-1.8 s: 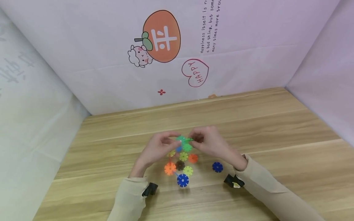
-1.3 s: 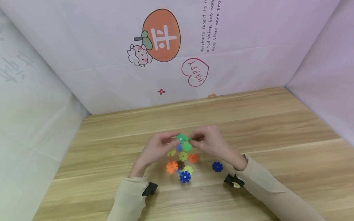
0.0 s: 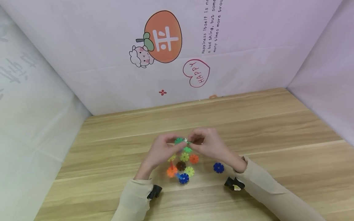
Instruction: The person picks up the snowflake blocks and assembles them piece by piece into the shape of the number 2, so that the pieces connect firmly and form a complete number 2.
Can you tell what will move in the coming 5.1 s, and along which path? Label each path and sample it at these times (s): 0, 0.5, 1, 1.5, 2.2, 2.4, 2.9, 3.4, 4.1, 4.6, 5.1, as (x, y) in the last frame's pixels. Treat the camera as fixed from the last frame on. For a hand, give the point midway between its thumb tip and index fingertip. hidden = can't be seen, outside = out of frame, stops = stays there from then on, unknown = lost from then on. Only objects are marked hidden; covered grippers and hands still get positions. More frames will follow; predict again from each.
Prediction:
dark blue snowflake block: (219, 168) (219, 168) (219, 168) (218, 167) (196, 141) (193, 138) (191, 139) (189, 140) (187, 139) stops
left hand: (190, 143) (187, 142) (186, 141) (185, 141) (185, 140) (184, 139) (186, 141) (187, 141) (186, 138) stops
right hand: (191, 145) (192, 147) (213, 167) (222, 167) (199, 139) (196, 137) (194, 138) (193, 138) (191, 135) (195, 146) (195, 158)

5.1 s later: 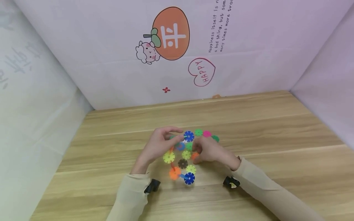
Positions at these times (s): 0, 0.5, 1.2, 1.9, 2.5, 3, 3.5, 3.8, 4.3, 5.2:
multicolored snowflake block chain: (169, 157) (170, 157) (169, 158) (168, 157) (168, 158) (170, 158) (167, 159) (169, 159) (172, 161) (163, 163)
dark blue snowflake block: (189, 136) (189, 137) (188, 137) (187, 136) (187, 138) (189, 138) (188, 138) (188, 138) (187, 137) (177, 136)
orange snowflake block: (195, 156) (196, 156) (197, 157) (198, 135) (197, 135) (197, 135) (196, 136) (196, 136) (195, 134) (185, 132)
right hand: (197, 157) (198, 158) (200, 159) (202, 136) (199, 138) (199, 138) (198, 139) (198, 138) (196, 136) (198, 142)

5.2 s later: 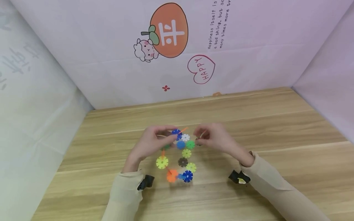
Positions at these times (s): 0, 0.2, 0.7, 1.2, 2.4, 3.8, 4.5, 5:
orange snowflake block: (184, 130) (184, 129) (183, 130) (182, 128) (189, 136) (189, 140) stops
yellow snowflake block: (191, 168) (191, 168) (191, 168) (190, 166) (199, 133) (196, 136) stops
left hand: (182, 134) (180, 134) (180, 135) (178, 131) (185, 136) (193, 142) stops
right hand: (198, 140) (196, 153) (193, 167) (194, 168) (200, 132) (199, 135) stops

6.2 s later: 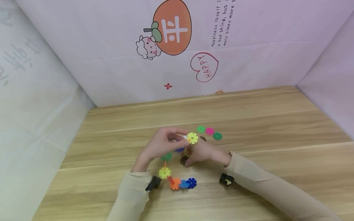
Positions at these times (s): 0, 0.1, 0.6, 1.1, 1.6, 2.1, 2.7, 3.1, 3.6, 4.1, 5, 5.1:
brown snowflake block: (184, 160) (184, 160) (185, 159) (198, 133) (198, 129) (198, 131) (198, 131) (198, 130) (196, 132) stops
right hand: (185, 157) (185, 156) (186, 158) (199, 134) (200, 132) (200, 134) (200, 133) (199, 132) (200, 132) (214, 131) (221, 134) (220, 132)

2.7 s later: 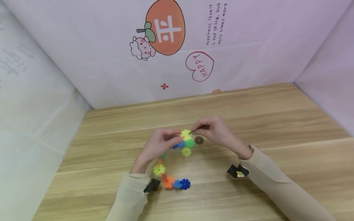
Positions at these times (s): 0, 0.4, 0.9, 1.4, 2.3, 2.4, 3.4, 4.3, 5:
multicolored snowflake block chain: (159, 169) (162, 170) (163, 175) (162, 175) (165, 177) stops
dark blue snowflake block: (174, 146) (175, 146) (175, 151) (174, 150) (174, 152) (174, 152) (175, 155) stops
yellow snowflake block: (186, 135) (187, 135) (185, 137) (184, 137) (183, 139) (184, 139) (184, 141) (186, 141) (187, 143)
dark green snowflake block: (214, 136) (214, 136) (214, 136) (214, 136) (215, 134) (214, 132) (197, 131) stops
left hand: (188, 137) (189, 136) (190, 137) (189, 137) (189, 140) (189, 140) (191, 141) (192, 141) (193, 143)
right hand: (196, 133) (195, 132) (196, 132) (211, 131) (218, 133) (217, 131) (198, 130) stops

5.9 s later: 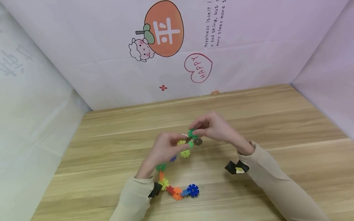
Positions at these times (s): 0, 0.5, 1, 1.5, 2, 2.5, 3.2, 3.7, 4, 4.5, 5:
multicolored snowflake block chain: (164, 184) (168, 192) (171, 192) (172, 191) (173, 190) (176, 177) (162, 154) (154, 147) (157, 138) (160, 132) (159, 112)
light green snowflake block: hidden hidden hidden hidden hidden (175, 157) (172, 139) (170, 141) (170, 143) (171, 140) (181, 120)
dark blue snowflake block: (173, 158) (174, 162) (175, 162) (176, 162) (179, 161) (182, 149) (180, 135) (178, 143) (177, 146) (176, 143) (185, 126)
orange snowflake block: hidden (179, 155) hidden hidden hidden (188, 145) (187, 133) (185, 147) (181, 150) (179, 148) (187, 133)
yellow snowflake block: (181, 144) hidden hidden hidden hidden (193, 139) (194, 132) (192, 149) (188, 158) (189, 150) (190, 143)
brown snowflake block: (188, 139) (186, 142) (188, 141) (189, 141) hidden hidden hidden (199, 152) (193, 161) (187, 161) (194, 147)
dark green snowflake block: (193, 134) (191, 136) (192, 136) (192, 137) (198, 133) (204, 126) (209, 125) (206, 154) (199, 164) (192, 164) (196, 151)
left hand: (193, 142) (194, 145) (193, 141) (194, 138) (195, 136) (185, 157) (171, 144) (167, 141) (167, 139) (170, 132) (187, 146)
right hand: (195, 133) (194, 134) (193, 134) (195, 135) (193, 142) (198, 132) (200, 131) (192, 147) (183, 151) (179, 150) (188, 133)

